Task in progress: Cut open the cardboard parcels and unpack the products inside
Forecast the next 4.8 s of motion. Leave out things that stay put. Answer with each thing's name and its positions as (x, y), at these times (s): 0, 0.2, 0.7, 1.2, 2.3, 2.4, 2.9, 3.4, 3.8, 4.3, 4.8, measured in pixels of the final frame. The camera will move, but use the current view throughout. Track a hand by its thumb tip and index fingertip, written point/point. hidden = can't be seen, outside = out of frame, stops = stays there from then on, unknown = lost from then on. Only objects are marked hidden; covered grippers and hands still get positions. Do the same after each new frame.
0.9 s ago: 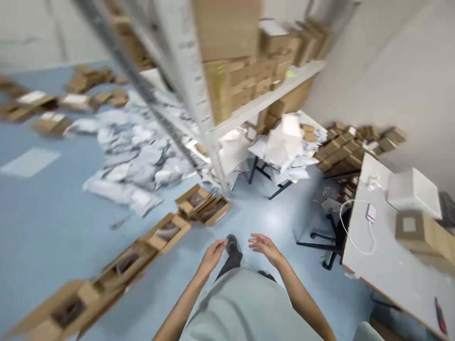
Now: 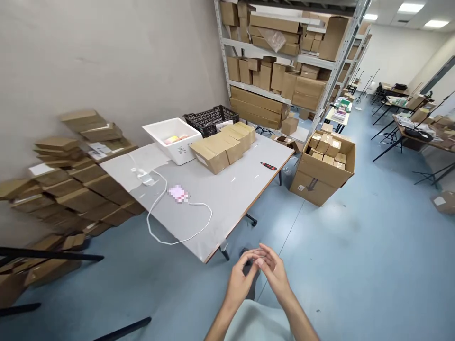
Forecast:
small taped cardboard parcel: (246, 133) (246, 133) (246, 133) (240, 129) (261, 144) (263, 146) (233, 184) (237, 188) (241, 186) (239, 186) (239, 182)
left hand: (258, 259)/(259, 261) (249, 216)/(249, 222) (249, 150)/(249, 155) (250, 125)/(249, 131) (249, 137)/(249, 144) (246, 141)/(245, 147) (222, 181)/(217, 185) (236, 192)/(221, 197) (226, 187)/(223, 191) (230, 194)/(227, 197) (235, 188)/(230, 192)
right hand: (258, 261)/(257, 247) (260, 212)/(260, 207) (260, 152)/(260, 154) (243, 130)/(245, 128) unknown

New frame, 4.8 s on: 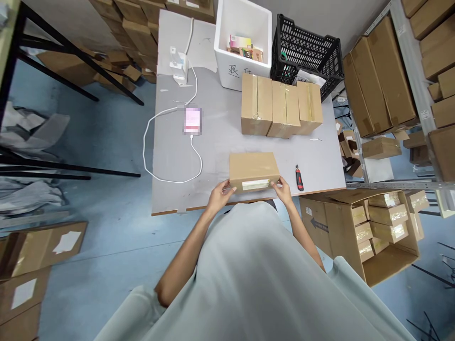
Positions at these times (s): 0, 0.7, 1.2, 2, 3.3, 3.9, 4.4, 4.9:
left hand: (236, 187)/(232, 180) (227, 179)/(228, 176) (237, 191)/(233, 179) (228, 179)/(229, 176) (224, 171)/(225, 173) (242, 170)/(243, 176) (238, 168)/(236, 170) (235, 165)/(233, 162)
right hand: (271, 182)/(273, 175) (281, 175)/(279, 173) (271, 187)/(270, 179) (276, 176)/(274, 173) (270, 176)/(268, 169) (287, 171)/(287, 168) (269, 173)/(267, 172) (269, 166)/(271, 165)

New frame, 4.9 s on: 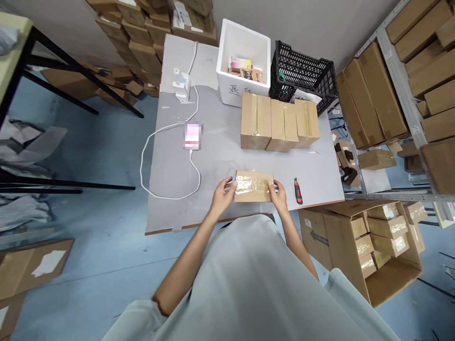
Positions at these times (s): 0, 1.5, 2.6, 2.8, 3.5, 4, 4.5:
small taped cardboard parcel: (254, 186) (251, 190) (252, 173) (251, 176) (249, 186) (250, 184) (250, 176)
left hand: (236, 182)/(233, 178) (237, 171)/(238, 172) (235, 158)/(240, 170) (232, 159)/(239, 170) (235, 184)/(233, 181) (233, 174)/(232, 170) (235, 183)/(231, 178)
right hand: (269, 182)/(271, 180) (263, 174)/(263, 171) (271, 160)/(263, 166) (272, 164)/(261, 167) (263, 183)/(263, 183) (267, 175)/(266, 172) (271, 183)/(267, 179)

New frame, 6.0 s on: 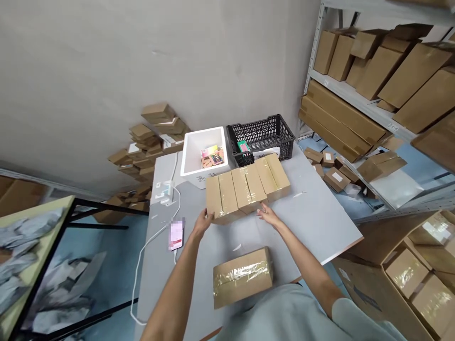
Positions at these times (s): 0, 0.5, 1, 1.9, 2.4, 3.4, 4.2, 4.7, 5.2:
small taped cardboard parcel: (242, 277) (242, 277) (242, 277) (251, 268) (254, 269) (252, 265) (251, 261) (247, 263) (241, 268)
red and black utility knife: (298, 251) (298, 251) (298, 251) (288, 252) (277, 265) (231, 279) (222, 284) (272, 252) (284, 249)
row of three taped cardboard boxes: (247, 189) (257, 182) (269, 175) (266, 173) stops
left hand: (213, 210)/(211, 209) (227, 203)/(225, 203) (243, 194)/(234, 194) (239, 290)/(226, 256) (239, 292)/(228, 262) (236, 289)/(226, 259) (235, 287)/(224, 259) (231, 289)/(222, 260) (228, 288)/(214, 266)
right hand: (255, 209)/(255, 203) (292, 184)/(300, 180) (299, 192)/(303, 185) (286, 246)/(288, 245) (267, 250)/(273, 254) (228, 286)/(237, 275) (227, 285)/(231, 279) (271, 253)/(278, 250) (282, 251)/(284, 252)

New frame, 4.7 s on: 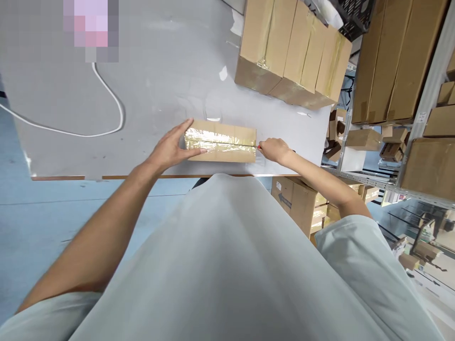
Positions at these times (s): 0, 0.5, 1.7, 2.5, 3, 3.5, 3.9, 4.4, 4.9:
small taped cardboard parcel: (220, 142) (211, 142) (244, 148) (245, 147) (246, 148) (245, 150) (244, 153) (241, 149) (239, 143)
red and black utility knife: (260, 147) (268, 152) (270, 151) (224, 157) (221, 159) (220, 161) (224, 171) (266, 173) (274, 156)
left hand: (205, 151)/(190, 119) (197, 149)/(173, 117) (225, 136)/(225, 130) (221, 137)/(222, 134) (222, 140)/(223, 135) (220, 141)/(222, 138) (220, 140)/(221, 137) (232, 138)/(232, 128) (262, 155)/(264, 143)
right hand: (259, 148)/(263, 149) (263, 152)/(262, 155) (266, 150)/(272, 144) (222, 158)/(228, 162) (223, 160)/(227, 163) (225, 169)/(227, 172) (227, 173)/(223, 177) (262, 174)/(260, 172) (271, 158)/(269, 148)

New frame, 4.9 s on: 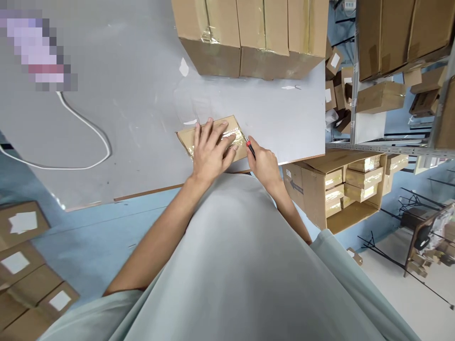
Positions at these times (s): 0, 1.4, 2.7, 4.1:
small taped cardboard parcel: (213, 140) (215, 145) (200, 146) (207, 146)
red and black utility knife: (250, 148) (251, 156) (243, 137) (212, 151)
left hand: (239, 148)/(238, 134) (243, 164)/(243, 138) (165, 168)/(162, 151) (180, 160)/(178, 138)
right hand: (250, 150)/(248, 138) (252, 160)/(252, 157) (236, 139)/(241, 147) (188, 159)/(193, 153)

